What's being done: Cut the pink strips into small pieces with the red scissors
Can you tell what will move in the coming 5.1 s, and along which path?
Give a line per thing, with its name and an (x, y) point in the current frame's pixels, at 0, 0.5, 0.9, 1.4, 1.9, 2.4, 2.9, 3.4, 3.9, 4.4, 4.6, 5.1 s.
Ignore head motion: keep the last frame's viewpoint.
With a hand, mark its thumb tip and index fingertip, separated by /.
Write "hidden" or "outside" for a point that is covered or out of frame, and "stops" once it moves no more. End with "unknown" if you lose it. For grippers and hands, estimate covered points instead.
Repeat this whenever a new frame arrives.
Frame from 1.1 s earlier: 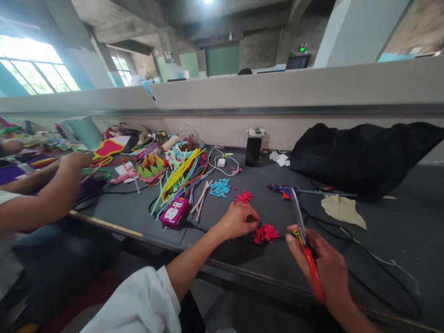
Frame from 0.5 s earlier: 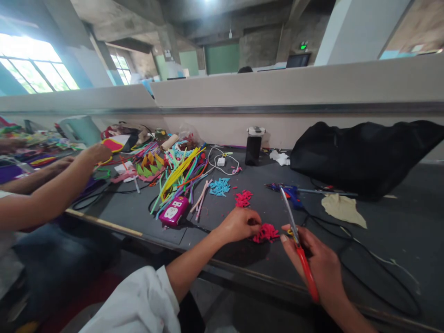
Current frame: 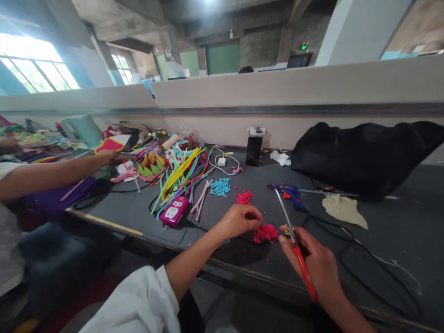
red-handled scissors: (294, 240) (286, 235) (272, 225) (271, 223) (272, 225) (271, 224) (271, 226) (273, 229) (282, 233) (281, 230) (282, 226) (280, 226)
short pink strip: hidden (252, 201) (245, 195) (243, 193) (244, 193) (243, 192) (244, 193) (245, 193) hidden hidden hidden hidden
left hand: (262, 225)/(262, 223) (256, 202)/(254, 201) (249, 197)/(250, 197) (245, 194)/(245, 195) (248, 197)/(247, 198) (246, 197)/(246, 200) (248, 198)/(247, 201) (248, 199)/(245, 201) (259, 224)/(258, 221) (259, 230)/(260, 228) (260, 222)/(263, 223) (263, 229)/(263, 230)
right hand: (283, 238)/(282, 230) (280, 233)/(280, 222) (274, 229)/(269, 214) (277, 227)/(271, 212) (277, 228)/(271, 215) (277, 228)/(270, 214) (276, 229)/(270, 217) (279, 232)/(269, 221) (273, 232)/(274, 214) (267, 225)/(267, 209) (271, 221)/(272, 206) (271, 222)/(273, 207)

